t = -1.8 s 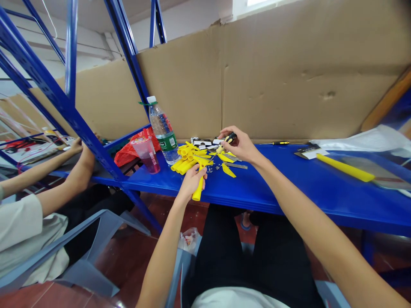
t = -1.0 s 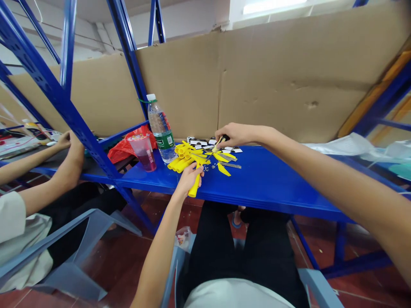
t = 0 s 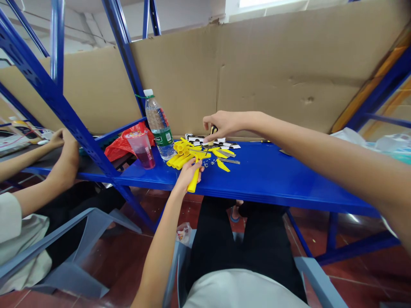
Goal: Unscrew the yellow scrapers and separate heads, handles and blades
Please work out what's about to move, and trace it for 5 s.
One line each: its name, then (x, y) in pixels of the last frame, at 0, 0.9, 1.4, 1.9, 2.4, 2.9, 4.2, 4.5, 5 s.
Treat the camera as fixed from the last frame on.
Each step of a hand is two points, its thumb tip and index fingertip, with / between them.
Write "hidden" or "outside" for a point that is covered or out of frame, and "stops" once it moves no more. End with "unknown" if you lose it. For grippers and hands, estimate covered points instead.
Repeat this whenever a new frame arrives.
black and cream screwdriver: (212, 134) (213, 134) (215, 134) (215, 133) (204, 133) stops
right hand: (204, 143)/(207, 134) (205, 137)/(209, 132) (207, 136)/(211, 133) (207, 133)/(211, 131) (198, 134)/(203, 133) (195, 136)/(201, 132) (193, 139)/(196, 131) (193, 139)/(198, 132) (191, 132)/(199, 129)

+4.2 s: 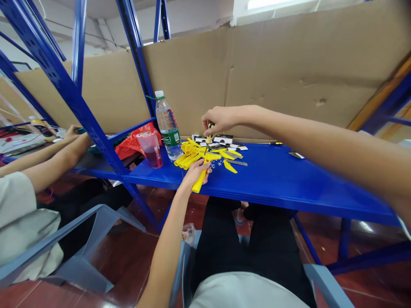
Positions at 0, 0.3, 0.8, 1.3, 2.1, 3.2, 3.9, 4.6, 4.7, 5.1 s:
black and cream screwdriver: (209, 135) (209, 135) (210, 133) (210, 133) (209, 131) (224, 133) (213, 139) (221, 134) stops
yellow scraper: (202, 176) (201, 176) (202, 177) (202, 177) (202, 177) (205, 170) (209, 169) (213, 155) stops
left hand: (214, 163)/(208, 163) (214, 163)/(208, 163) (214, 163)/(209, 164) (215, 163)/(210, 164) (216, 163)/(210, 164) (213, 156)/(207, 162) (216, 156)/(214, 164) (217, 158)/(216, 153) stops
right hand: (202, 139)/(205, 132) (202, 139)/(207, 133) (200, 133)/(208, 130) (202, 133)/(203, 128) (206, 134)/(206, 128) (225, 138)/(229, 138) (215, 149)/(213, 148) (225, 147)/(221, 144) (223, 149)/(219, 146) (222, 145)/(220, 143)

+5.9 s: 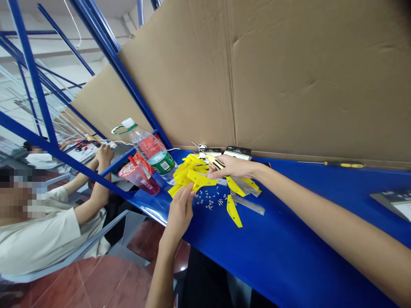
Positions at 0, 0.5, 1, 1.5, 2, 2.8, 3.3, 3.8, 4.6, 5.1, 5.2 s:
black and cream screwdriver: (215, 161) (212, 161) (210, 162) (213, 160) (217, 160) (229, 153) (252, 145) outside (302, 184) (229, 131) (230, 128)
yellow scraper: outside outside outside outside outside outside outside outside (259, 150) (214, 139) (220, 143)
black and white cardboard sleeve: (394, 204) (394, 204) (394, 204) (394, 204) (394, 204) (394, 204) (394, 204) outside (272, 161) (214, 141) (203, 137)
left hand: (192, 191)/(196, 185) (190, 190)/(194, 184) (196, 192)/(198, 186) (199, 194)/(201, 184) (198, 194)/(200, 184) (184, 180)/(185, 174) (188, 160)/(189, 159) (191, 164)/(189, 156) (213, 209)/(218, 201) unknown
right hand: (209, 183)/(212, 172) (208, 178)/(210, 172) (209, 175)/(207, 169) (214, 170)/(212, 165) (216, 175)/(217, 170) (235, 171)/(236, 162) (246, 167)/(258, 162) outside (262, 179)/(277, 173) (207, 151)/(217, 131) (211, 147)/(219, 127)

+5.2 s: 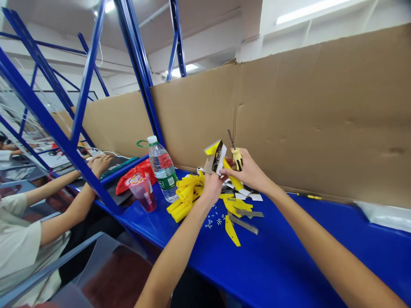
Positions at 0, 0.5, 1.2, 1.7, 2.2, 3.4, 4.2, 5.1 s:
black and cream screwdriver: (236, 157) (258, 148) (266, 159) (304, 133) (292, 134) hidden hidden hidden
yellow scraper: (227, 167) (244, 185) (256, 196) (272, 168) (262, 168) (188, 221) (188, 222) (191, 218)
black and white cardboard sleeve: (216, 160) (237, 174) (249, 189) (248, 193) hidden hidden hidden hidden
left hand: (225, 165)/(221, 155) (239, 179)/(242, 182) (241, 181)/(252, 194) (251, 198)/(254, 206) (214, 163)/(218, 169) (198, 214)/(199, 206) (199, 217)/(199, 207) (200, 213)/(196, 202)
right hand: (222, 168)/(227, 155) (243, 157)/(245, 162) (256, 179)/(261, 176) (271, 145)/(289, 145) (268, 147)/(281, 146) unknown

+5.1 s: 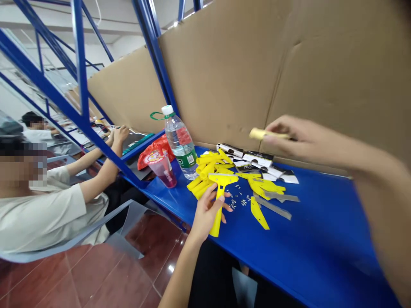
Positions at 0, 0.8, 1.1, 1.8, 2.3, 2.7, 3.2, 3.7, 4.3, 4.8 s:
black and cream screwdriver: hidden (254, 161) (253, 164) (257, 169) (254, 170) (256, 168) (255, 167) (252, 170) (254, 168) (255, 172)
left hand: (226, 195)/(219, 181) (229, 192)/(222, 182) (230, 192)/(229, 188) (238, 200)/(230, 186) (238, 200)/(232, 186) (239, 199)/(236, 191) (238, 197)/(237, 191) (236, 196)/(235, 191) (234, 195)/(232, 188) (233, 196)/(229, 188)

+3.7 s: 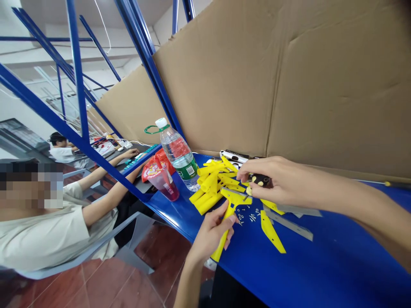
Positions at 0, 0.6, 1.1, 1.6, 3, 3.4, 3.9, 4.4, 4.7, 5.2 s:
black and cream screwdriver: (255, 184) (258, 181) (260, 185) hidden (257, 189) (263, 186) (261, 187) (260, 186) (260, 181) (260, 182)
left hand: (239, 214)/(241, 206) (237, 213)/(236, 202) (236, 214)/(234, 201) (235, 213)/(232, 201) (240, 215)/(233, 200) stops
right hand: (249, 185)/(243, 184) (248, 184)/(253, 182) (250, 182)/(263, 184) unknown

